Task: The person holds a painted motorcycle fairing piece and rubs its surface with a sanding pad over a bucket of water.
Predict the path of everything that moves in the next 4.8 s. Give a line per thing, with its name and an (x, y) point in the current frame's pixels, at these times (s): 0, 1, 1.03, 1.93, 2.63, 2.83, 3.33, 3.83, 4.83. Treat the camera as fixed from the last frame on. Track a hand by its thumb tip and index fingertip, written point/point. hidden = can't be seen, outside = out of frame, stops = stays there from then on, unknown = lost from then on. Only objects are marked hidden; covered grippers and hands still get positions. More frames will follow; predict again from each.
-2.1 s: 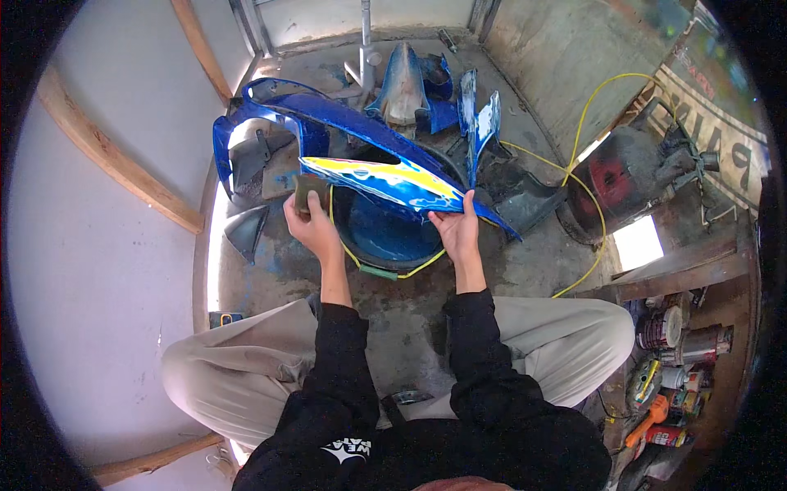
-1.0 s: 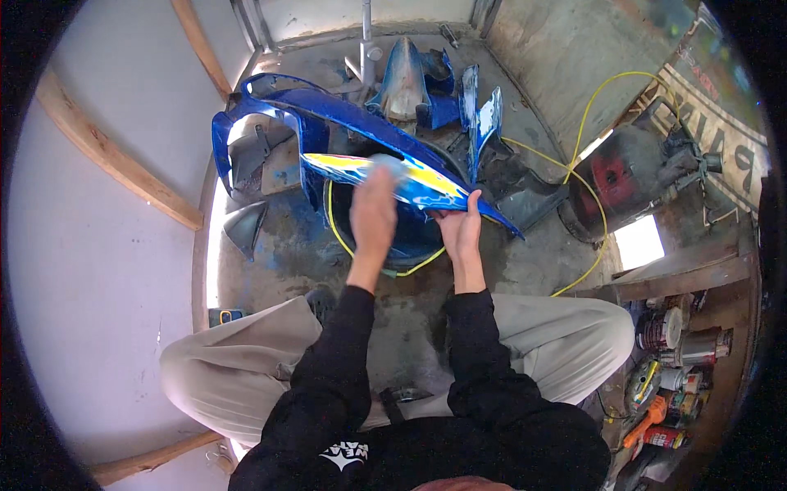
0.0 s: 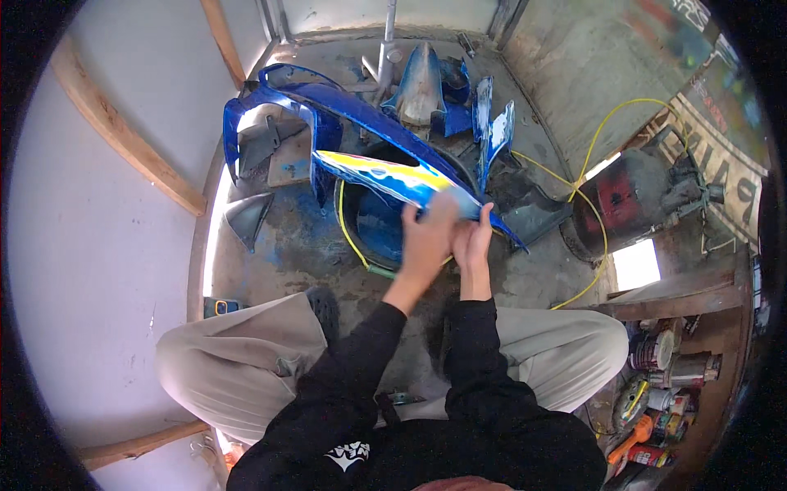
sanding pad with round blue backing: (456, 203) (447, 204) (433, 192) (437, 187) (381, 163) (445, 204) (402, 180) (356, 170) (416, 198)
left hand: (440, 210)/(444, 192) (432, 213)/(438, 196) (420, 203)/(424, 186) (422, 198)/(428, 179) (388, 183)/(390, 159) (435, 220)/(446, 197) (404, 198)/(403, 176) (379, 187)/(376, 167) (419, 213)/(419, 191)
right hand: (498, 202)/(463, 192) (498, 202)/(464, 196) (499, 201)/(463, 193) (499, 201)/(460, 191) (485, 192)/(453, 183) (486, 194)/(450, 187) (482, 194)/(448, 190) stops

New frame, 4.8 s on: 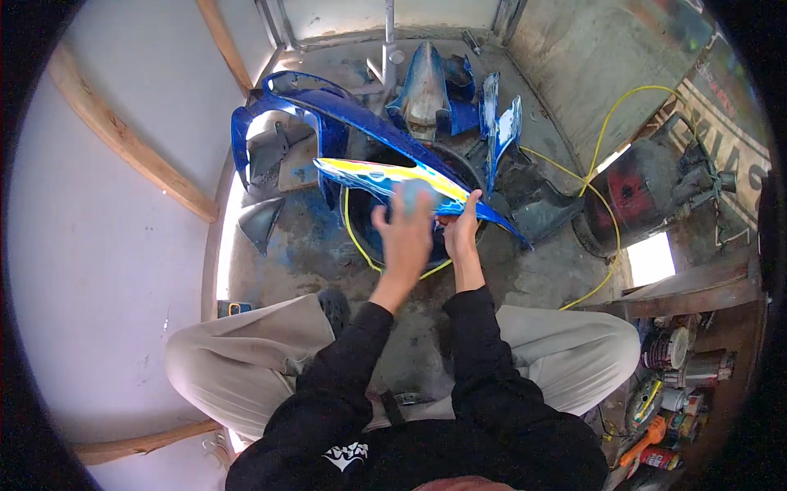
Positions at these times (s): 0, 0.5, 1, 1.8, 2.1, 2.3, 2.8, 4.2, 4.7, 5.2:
blue fairing with yellow and white stripe: (416, 176) (417, 179) (417, 178) (421, 181) (418, 180) (415, 180) (417, 181) (414, 180) (417, 178) (433, 179)
sanding pad with round blue backing: (416, 196) (431, 207) (434, 196) (348, 169) (327, 163) (329, 166) (358, 168) (452, 199) (475, 199) (497, 206)
left hand: (420, 211)/(419, 189) (438, 220)/(437, 199) (432, 203)/(432, 186) (352, 164)/(343, 157) (340, 162)/(339, 156) (346, 166)/(342, 159) (375, 178)/(373, 162) (380, 186)/(380, 186) (346, 158)/(367, 150) (373, 140)/(388, 155)
right hand: (480, 186)/(446, 188) (486, 190)/(452, 187) (482, 187)/(450, 189) (478, 185)/(449, 189) (477, 186)/(449, 192) (476, 185)/(447, 189) (478, 187)/(446, 188) (457, 199)/(454, 194) (484, 197)/(482, 185) (507, 203)/(505, 189)

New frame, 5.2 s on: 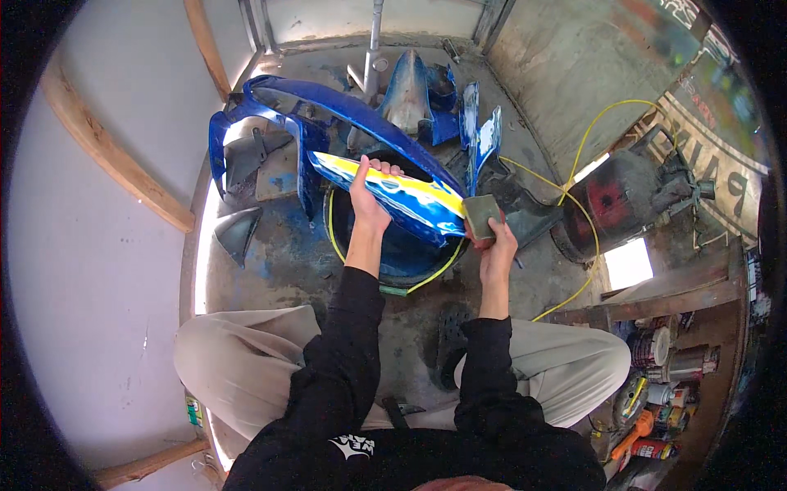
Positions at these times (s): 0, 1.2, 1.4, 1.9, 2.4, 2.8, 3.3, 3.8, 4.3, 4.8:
blue fairing with yellow and white stripe: (421, 191) (387, 200) (378, 198) stops
sanding pad with round blue backing: (482, 217) (424, 197) (391, 204) (398, 201) (441, 197) (394, 204) (378, 209) (412, 198) (444, 195) (445, 194)
left hand: (360, 150)/(375, 166) (307, 194)/(330, 200) (306, 193)/(330, 200) (290, 204)/(319, 205) stops
right hand: (492, 214)/(490, 201) (422, 217)/(417, 190) (407, 226)/(394, 200) (395, 226)/(388, 199) (430, 213)/(431, 188) (395, 226)/(390, 199) (388, 232)/(382, 203) (406, 221)/(407, 197) (428, 213)/(433, 190) (424, 211)/(433, 185)

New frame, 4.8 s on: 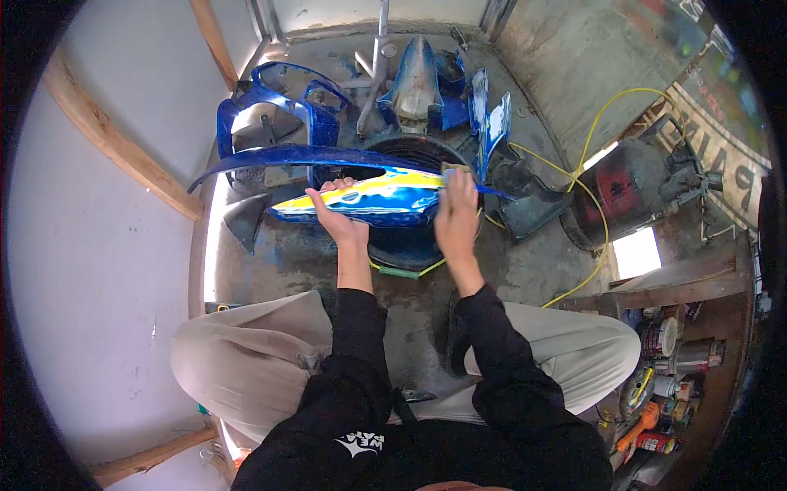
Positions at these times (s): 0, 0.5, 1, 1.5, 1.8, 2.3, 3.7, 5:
sanding pad with round blue backing: (456, 178) (474, 183) (467, 184) (412, 188) (450, 173) (428, 181) (373, 206) (415, 189)
right hand: (436, 194)/(444, 169) (453, 197)/(460, 175) (447, 200)/(455, 176) (407, 214)/(406, 188) (439, 190)/(442, 170) (412, 205)/(418, 180) (379, 229)/(381, 200) (409, 215)/(415, 188)

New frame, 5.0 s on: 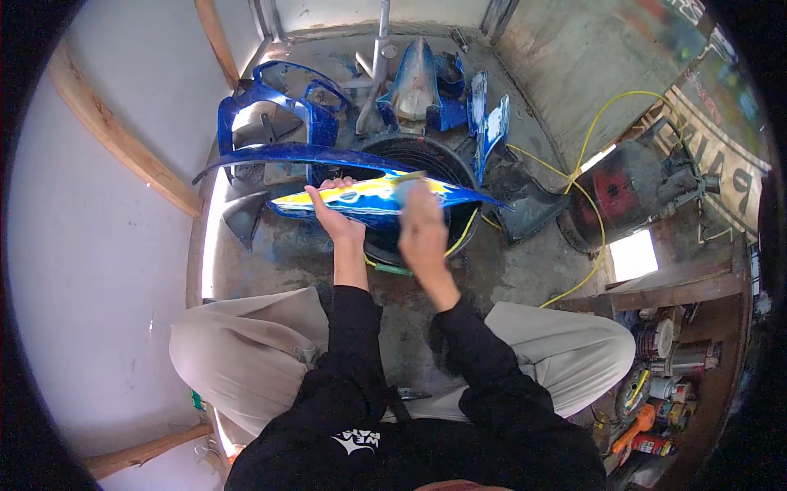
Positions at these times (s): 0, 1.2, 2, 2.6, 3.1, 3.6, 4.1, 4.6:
sanding pad with round blue backing: (411, 188) (354, 213) (418, 189) (348, 209) (371, 185) (406, 181) (403, 194) (461, 187)
right hand: (405, 213)/(411, 187) (376, 233)/(369, 207) (418, 214)/(429, 188) (367, 227)/(363, 199) (383, 207)/(383, 180) (410, 207)/(411, 183) (413, 219)/(413, 193) (449, 209)/(455, 186)

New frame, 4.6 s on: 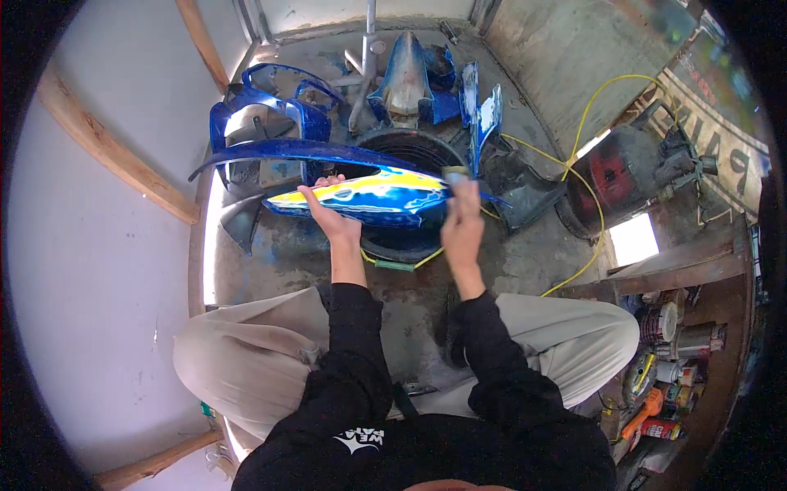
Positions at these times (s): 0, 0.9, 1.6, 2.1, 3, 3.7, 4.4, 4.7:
blue fairing with yellow and white stripe: (379, 184) (378, 184) (377, 185) (376, 184) (374, 181) (359, 170) (375, 167) (368, 180)
sanding pad with round blue backing: (456, 179) (404, 180) (463, 165) (395, 189) (393, 193) (393, 176) (422, 160) (407, 164)
left hand: (296, 185)/(324, 182) (297, 182)/(325, 181) (298, 183)/(325, 181) (296, 185)/(324, 183) (293, 188)/(324, 186) (263, 200)/(306, 185) (271, 229)/(311, 163) (277, 209)/(299, 185)
right hand: (446, 202)/(450, 179) (410, 204)/(412, 179) (467, 171)/(468, 164) (389, 214)/(384, 202) (401, 205)/(395, 197) (396, 194)/(393, 181) (415, 177)/(414, 163) (403, 179)/(402, 165)

